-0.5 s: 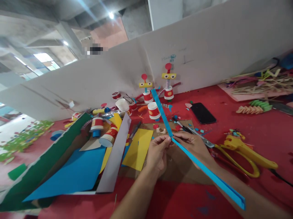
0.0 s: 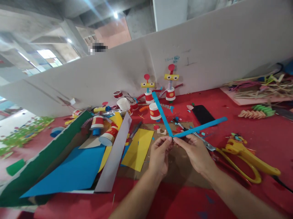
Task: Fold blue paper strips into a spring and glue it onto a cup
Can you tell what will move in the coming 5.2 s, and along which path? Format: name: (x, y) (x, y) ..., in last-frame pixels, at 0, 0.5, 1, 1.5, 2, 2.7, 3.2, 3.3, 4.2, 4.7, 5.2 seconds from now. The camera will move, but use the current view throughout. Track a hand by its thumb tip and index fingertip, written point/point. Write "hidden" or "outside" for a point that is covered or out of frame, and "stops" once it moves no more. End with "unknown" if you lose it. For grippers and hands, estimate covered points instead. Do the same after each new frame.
left hand: (171, 138)/(171, 139) (171, 138)/(171, 140) (172, 138)/(171, 139) (173, 140)/(171, 139) (174, 141)/(171, 140) (173, 140)/(171, 139) (176, 142)/(173, 137) (175, 140)/(174, 137) (176, 142)/(179, 141) (175, 141)/(173, 141) (171, 138)/(169, 137)

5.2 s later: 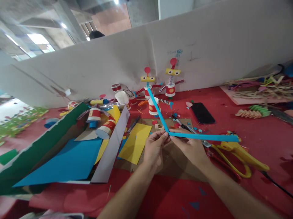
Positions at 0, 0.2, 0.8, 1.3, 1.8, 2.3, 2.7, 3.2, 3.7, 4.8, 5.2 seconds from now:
left hand: (168, 133)/(166, 132) (168, 133)/(165, 132) (170, 136)/(166, 133) (170, 136)/(169, 136) (176, 138)/(174, 135) (176, 138)/(172, 136) (176, 139)/(175, 135) (174, 137)/(172, 138) (175, 136)/(174, 133) (170, 134)/(170, 134) (173, 135)/(173, 135)
right hand: (170, 136)/(167, 131) (171, 134)/(168, 131) (172, 134)/(169, 131) (171, 135)/(171, 133) (172, 133)/(174, 139) (172, 134)/(171, 138) (173, 134)/(176, 142) (172, 135)/(172, 141) (173, 133)/(172, 136) (173, 133)/(169, 133) (175, 132)/(171, 133)

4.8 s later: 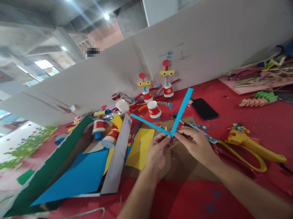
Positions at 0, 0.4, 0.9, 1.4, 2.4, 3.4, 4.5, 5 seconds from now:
left hand: (172, 136)/(172, 135) (175, 137)/(175, 136) (173, 137)/(170, 132) (169, 138)/(162, 132) (175, 139)/(174, 133) (173, 137)/(172, 135) (176, 140)/(175, 138) (174, 138)/(172, 136)
right hand: (175, 134)/(172, 135) (177, 133)/(173, 134) (176, 132)/(172, 132) (173, 138)/(170, 134) (174, 137)/(173, 134) (174, 136)/(176, 135) (172, 139)/(174, 139) (172, 140)/(172, 136)

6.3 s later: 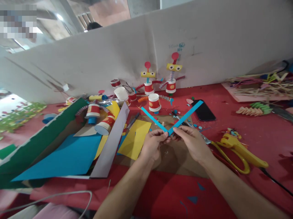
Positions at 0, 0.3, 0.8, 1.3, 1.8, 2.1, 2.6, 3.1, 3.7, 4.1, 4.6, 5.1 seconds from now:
left hand: (171, 132)/(167, 135) (171, 132)/(169, 132) (174, 133)/(173, 132) (173, 133)/(171, 134) (172, 130)/(171, 131) (170, 129)/(170, 130) (172, 131)/(171, 131) (169, 131)/(166, 133) (172, 132)/(170, 131) (171, 132)/(170, 131) (168, 131)/(166, 129) (170, 132)/(168, 132)
right hand: (173, 129)/(172, 134) (172, 130)/(170, 132) (173, 129)/(171, 130) (172, 131)/(173, 133) (171, 134)/(167, 127) (173, 129)/(171, 127) (172, 130)/(171, 130) (173, 130)/(172, 135) (173, 129)/(170, 132) (173, 129)/(170, 131) (169, 135)/(167, 128) (174, 135)/(170, 132)

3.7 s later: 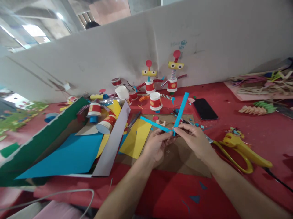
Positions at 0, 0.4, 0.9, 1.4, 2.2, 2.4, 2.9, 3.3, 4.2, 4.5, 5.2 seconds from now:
right hand: (175, 128)/(172, 131) (175, 128)/(172, 130) (170, 134)/(169, 127) (176, 134)/(172, 131) (174, 135)/(171, 130) (175, 135)/(171, 130) (172, 132)/(170, 133) (175, 128)/(174, 128) stops

